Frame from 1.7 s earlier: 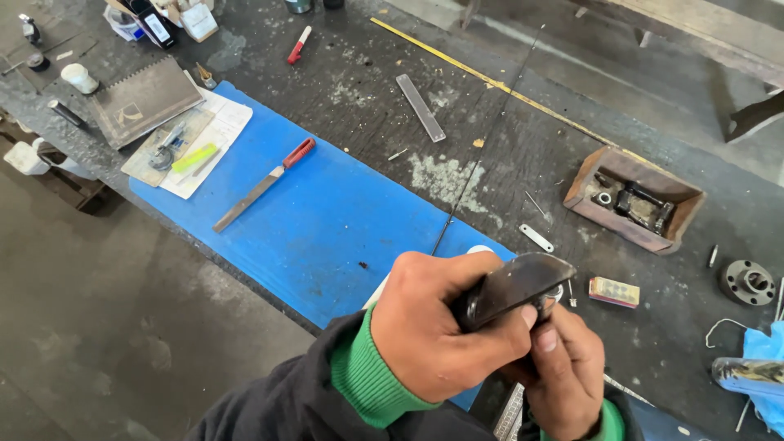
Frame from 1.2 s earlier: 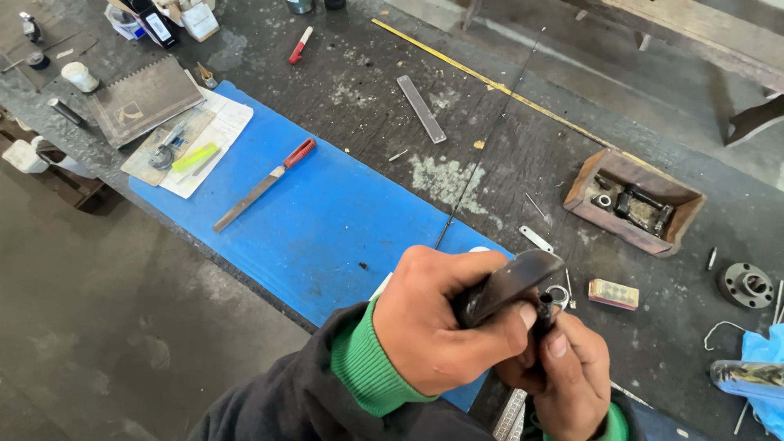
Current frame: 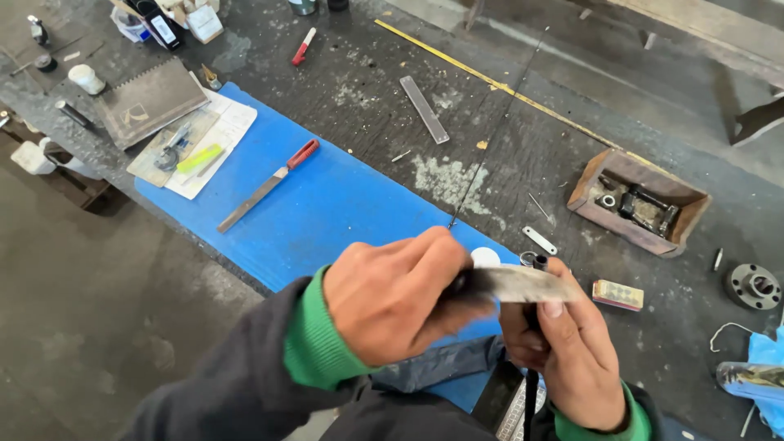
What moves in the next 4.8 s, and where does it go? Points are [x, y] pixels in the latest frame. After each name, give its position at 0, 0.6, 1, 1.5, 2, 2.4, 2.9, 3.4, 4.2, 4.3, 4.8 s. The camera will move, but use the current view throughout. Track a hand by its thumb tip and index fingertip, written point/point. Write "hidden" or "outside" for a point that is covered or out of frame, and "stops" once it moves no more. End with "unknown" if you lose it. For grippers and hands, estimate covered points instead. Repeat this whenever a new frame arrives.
black-handled knife: [496, 284] [533, 300] [527, 283] [541, 289] [517, 281] [453, 250] [515, 320] [516, 316] [514, 324] [509, 317] [513, 330]
black fishing rod section with metal ring guide: [534, 316] [520, 323] [519, 300] [515, 304] [500, 289] [505, 291] [511, 299] [506, 293] [509, 304] [507, 298] [498, 304]
left hand: [490, 323]/[459, 272] [531, 370]/[459, 275] [517, 340]/[463, 257] [533, 316]/[470, 256] [507, 343]/[450, 255] [498, 341]/[440, 261] [464, 342]/[474, 292] [483, 353]/[474, 312] [478, 354]/[471, 318] [463, 341]/[464, 318] [484, 363]/[462, 331]
right hand: [556, 303]/[523, 278] [541, 319]/[498, 315] [530, 303]/[494, 294] [529, 300]/[493, 289] [511, 302]/[482, 292] [515, 303]/[483, 291] [530, 328]/[503, 298] [523, 324]/[509, 285] [523, 338]/[501, 315] [520, 327]/[503, 312] [525, 346]/[500, 296]

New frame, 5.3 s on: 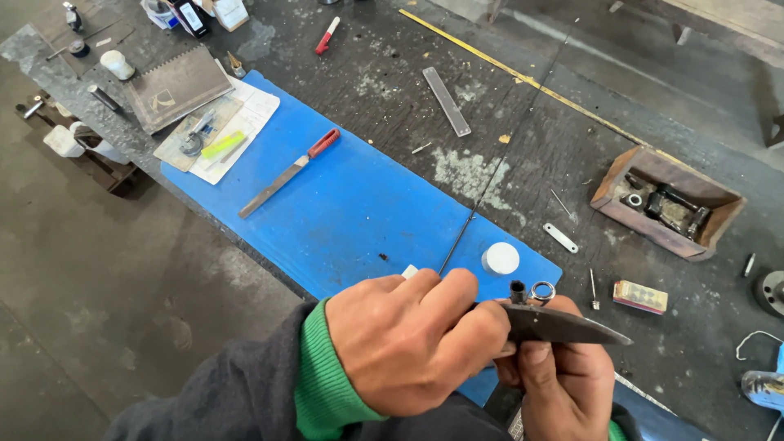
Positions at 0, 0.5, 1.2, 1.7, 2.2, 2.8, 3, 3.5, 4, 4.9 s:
black-handled knife: [532, 322] [458, 269] [453, 284] [472, 334] [461, 310] [420, 321] [433, 291] [449, 296] [523, 368] [529, 346]
black fishing rod section with metal ring guide: [518, 300] [522, 310] [528, 317] [502, 304] [483, 291] [468, 295] [475, 289] [503, 321] [544, 326] [530, 317]
left hand: [493, 348]/[476, 323] [504, 310]/[486, 285] [515, 310]/[508, 302] [493, 345]/[483, 303] [502, 307]/[477, 293] [488, 310]/[455, 298] [473, 291]/[450, 276] [489, 306]/[481, 303] [506, 393]/[473, 337] [516, 371]/[471, 323]
right hand: [536, 338]/[517, 318] [531, 322]/[522, 294] [528, 333]/[539, 310] [504, 324]/[512, 302] [494, 309]/[476, 312] [481, 310]/[467, 312] [487, 312]/[477, 316] [514, 345]/[485, 349] [557, 336]/[520, 314] [551, 358]/[522, 312]

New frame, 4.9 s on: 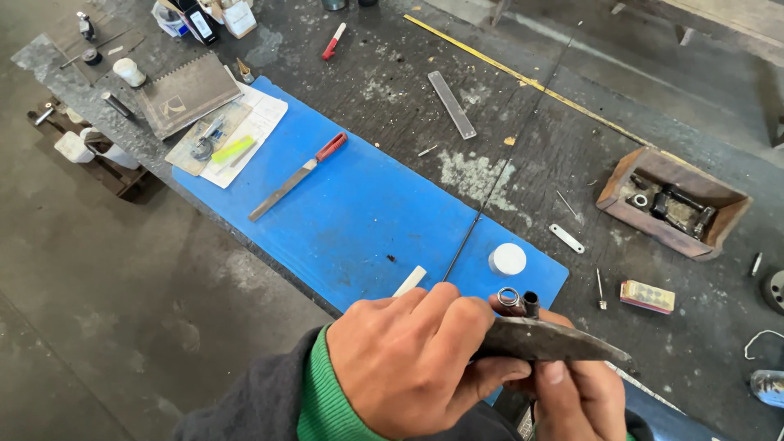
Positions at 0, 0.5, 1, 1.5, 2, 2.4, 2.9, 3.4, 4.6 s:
black-handled knife: [529, 339] [516, 335] [516, 339] [503, 320] [501, 335] [519, 338] [430, 211] [458, 257] [556, 280]
black fishing rod section with metal ring guide: [530, 314] [532, 313] [525, 312] [533, 299] [501, 302] [511, 307] [538, 332] [546, 323] [554, 340]
left hand: [516, 364]/[471, 317] [511, 360]/[465, 320] [507, 366]/[469, 317] [499, 342]/[445, 321] [493, 351]/[436, 317] [512, 363]/[463, 328] [473, 267]/[426, 245] [471, 254]/[413, 241] [541, 344]/[514, 329]
right hand: [551, 353]/[522, 309] [543, 349]/[519, 319] [544, 352]/[514, 308] [533, 334]/[513, 318] [515, 344]/[504, 314] [521, 348]/[513, 323] [539, 351]/[519, 325] [549, 340]/[533, 317] [539, 347]/[550, 321]

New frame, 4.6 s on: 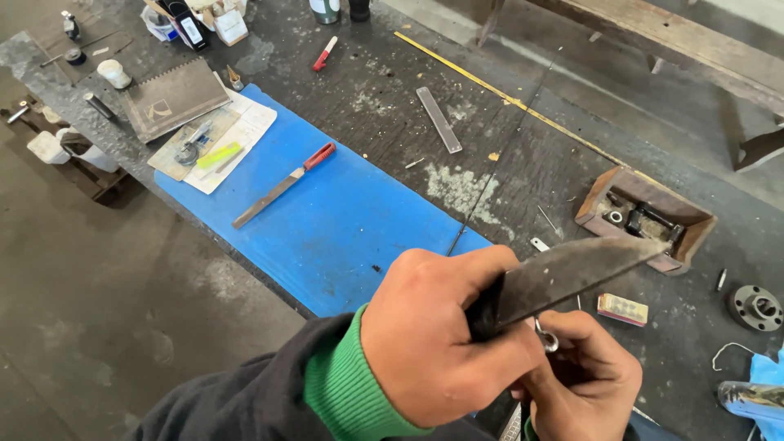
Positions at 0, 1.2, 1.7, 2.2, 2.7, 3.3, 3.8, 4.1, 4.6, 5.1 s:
black-handled knife: [545, 279] [557, 276] [578, 331] [566, 326] [552, 315] [539, 292] [535, 327] [553, 343] [552, 358] [545, 350]
black fishing rod section with metal ring guide: [539, 341] [537, 344] [541, 340] [533, 344] [531, 349] [553, 355] [560, 364] [555, 386] [574, 361] [558, 366]
left hand: [531, 339]/[505, 325] [534, 332]/[523, 316] [519, 363]/[513, 335] [502, 345]/[498, 324] [515, 334]/[490, 311] [489, 342]/[499, 285] [490, 360]/[484, 315] [503, 394]/[500, 332] [503, 390]/[506, 359] [502, 380]/[505, 362]
right hand: [522, 349]/[533, 326] [517, 356]/[525, 336] [528, 356]/[548, 328] [527, 354]/[538, 342] [527, 352]/[528, 344] [570, 363]/[537, 347] [582, 365]/[548, 354] [574, 363]/[552, 348] [566, 367]/[563, 358] [544, 370]/[561, 364]

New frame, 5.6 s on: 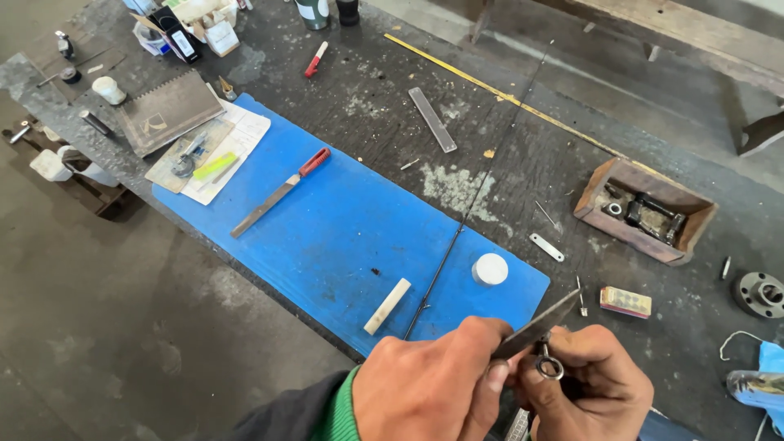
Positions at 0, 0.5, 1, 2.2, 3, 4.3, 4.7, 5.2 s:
black-handled knife: [524, 336] [528, 321] [538, 353] [525, 356] [523, 321] [556, 300] [587, 348] [545, 271]
black fishing rod section with metal ring guide: [543, 354] [533, 348] [528, 333] [527, 331] [509, 359] [519, 388] [505, 349] [491, 307]
left hand: [500, 369]/[498, 342] [506, 354]/[498, 327] [473, 371]/[477, 330] [491, 385]/[481, 334] [493, 349]/[476, 316] [518, 348]/[508, 289] [508, 305]/[494, 312] [473, 273]/[452, 266]
right hand: [533, 359]/[549, 349] [527, 357]/[541, 340] [538, 356]/[518, 322] [544, 370]/[543, 325] [527, 346]/[532, 314] [521, 347]/[522, 321] [511, 340]/[528, 312] [476, 312]/[479, 301]

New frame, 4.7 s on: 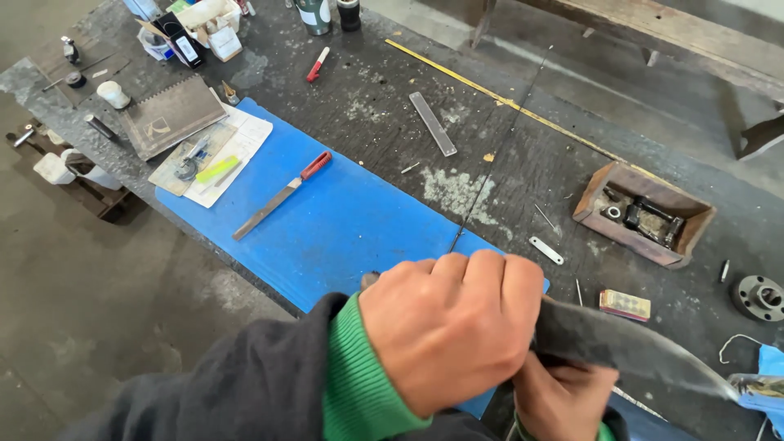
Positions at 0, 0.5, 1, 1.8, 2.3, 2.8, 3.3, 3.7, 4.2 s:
black-handled knife: [588, 339] [547, 265] [535, 269] [482, 261] [481, 246] [498, 283] [520, 304] [520, 328] [484, 330]
black fishing rod section with metal ring guide: [508, 344] [494, 303] [493, 304] [481, 320] [484, 322] [528, 342] [554, 349] [556, 365] [551, 335]
left hand: [510, 298]/[497, 305] [476, 268]/[455, 260] [482, 297]/[454, 268] [463, 296]/[445, 288] [471, 285]/[446, 281] [494, 310]/[481, 300] [541, 337]/[525, 327] [520, 352]/[510, 302] [550, 329]/[536, 313]
right hand: [514, 337]/[531, 309] [479, 309]/[482, 299] [488, 316]/[531, 272] [491, 319]/[474, 300] [480, 320]/[473, 291] [548, 342]/[514, 330] [575, 350]/[532, 333] [575, 347]/[534, 337] [549, 355]/[554, 330]

